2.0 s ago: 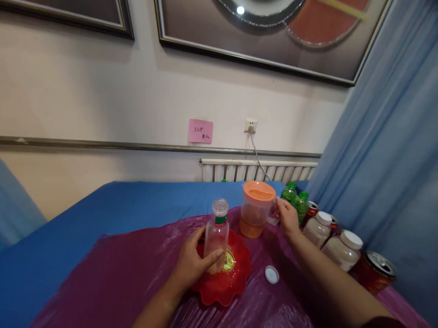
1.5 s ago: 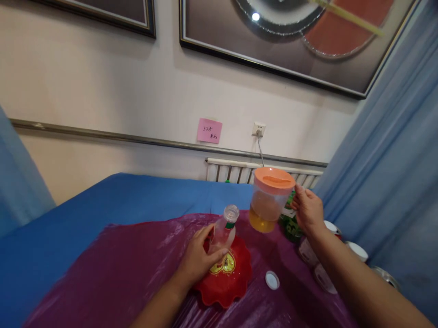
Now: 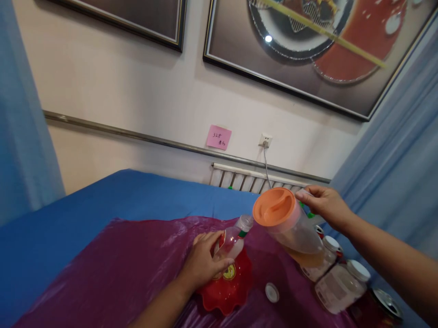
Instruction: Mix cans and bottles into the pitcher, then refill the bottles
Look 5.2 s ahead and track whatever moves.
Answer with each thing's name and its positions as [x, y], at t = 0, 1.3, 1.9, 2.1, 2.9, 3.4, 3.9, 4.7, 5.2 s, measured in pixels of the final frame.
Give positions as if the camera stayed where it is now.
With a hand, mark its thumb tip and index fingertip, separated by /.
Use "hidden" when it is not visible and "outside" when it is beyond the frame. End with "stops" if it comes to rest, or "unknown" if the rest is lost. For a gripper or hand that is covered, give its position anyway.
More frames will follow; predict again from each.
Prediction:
right hand: [293, 194]/[308, 205] [289, 194]/[301, 201] stops

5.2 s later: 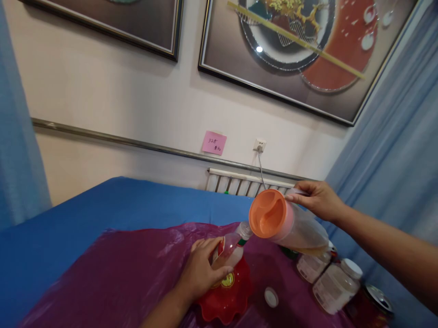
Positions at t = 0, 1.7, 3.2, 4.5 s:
clear pitcher with orange lid: [286, 224] [251, 218] [258, 211] [258, 211]
clear bottle with green neck band: [229, 250] [225, 247] [234, 257] [235, 258]
white bottle cap: [272, 297] [272, 297] [251, 224] hidden
left hand: [229, 271]/[226, 240] [227, 254]/[219, 233] [238, 272]/[234, 242] [234, 275]/[233, 246]
right hand: [283, 197]/[298, 204] [273, 206]/[271, 219] [254, 226]/[259, 223] unknown

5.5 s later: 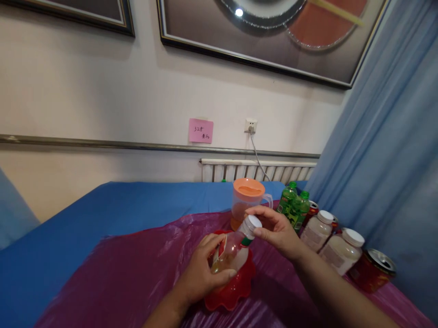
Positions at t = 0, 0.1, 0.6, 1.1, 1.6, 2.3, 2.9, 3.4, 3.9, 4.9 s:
clear bottle with green neck band: [233, 253] [233, 252] [235, 252] [233, 249] [235, 251] [234, 250] [236, 253] [236, 252] [236, 251] [297, 260]
white bottle cap: [253, 223] [254, 223] [258, 225] [253, 219] [256, 220] [256, 221] [259, 225] [258, 224] [252, 223] [300, 226]
left hand: [233, 274]/[234, 240] [233, 273]/[233, 241] [234, 272]/[233, 242] [231, 268]/[230, 236] [232, 272]/[234, 239] [231, 268]/[230, 237] [233, 270]/[233, 240] [232, 268]/[233, 239] [233, 267]/[232, 238] [241, 263]/[232, 226]
right hand: [253, 234]/[249, 216] [251, 236]/[249, 217] [243, 230]/[253, 223] [250, 229]/[248, 213] [256, 231]/[249, 213] [256, 231]/[249, 213] [252, 239]/[254, 219] [253, 234]/[257, 207] [255, 233]/[260, 204] [275, 246]/[281, 232]

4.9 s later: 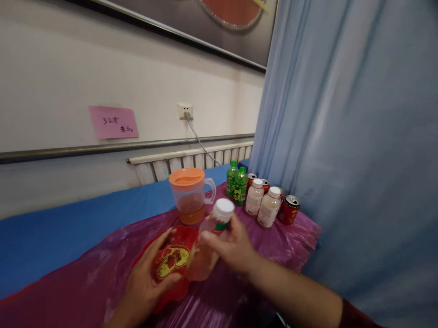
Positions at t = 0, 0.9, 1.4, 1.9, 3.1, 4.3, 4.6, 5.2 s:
clear pitcher with orange lid: [189, 196] [189, 196] [189, 196] [191, 202] [221, 217] stops
clear bottle with green neck band: [209, 243] [288, 221] [289, 226] stops
white bottle cap: [224, 208] [296, 198] [296, 205] stops
left hand: [180, 266]/[169, 231] [157, 238]/[152, 229] [144, 233]/[139, 230] [124, 254]/[122, 256] [119, 263]/[122, 254] [103, 273]/[91, 238] [70, 232]/outside unknown
right hand: [203, 236]/[211, 219] [283, 211]/[291, 205] [274, 241]/[280, 221] [204, 187]/[212, 194] [240, 202]/[242, 214] [191, 254]/[187, 214] [158, 228]/[172, 180] [173, 223]/[200, 191]

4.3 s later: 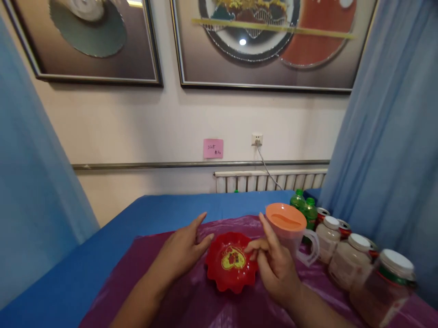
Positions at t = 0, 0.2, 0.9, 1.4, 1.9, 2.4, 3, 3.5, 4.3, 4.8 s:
left hand: [210, 236]/[204, 213] [208, 206]/[187, 179] unknown
right hand: [260, 252]/[263, 218] [245, 221]/[261, 191] [250, 222]/[275, 204] [244, 215]/[254, 188] [244, 217]/[252, 189] [244, 217]/[253, 188] [250, 244]/[244, 231] [307, 299]/[301, 275] [310, 228]/[314, 245] [305, 218]/[305, 234]

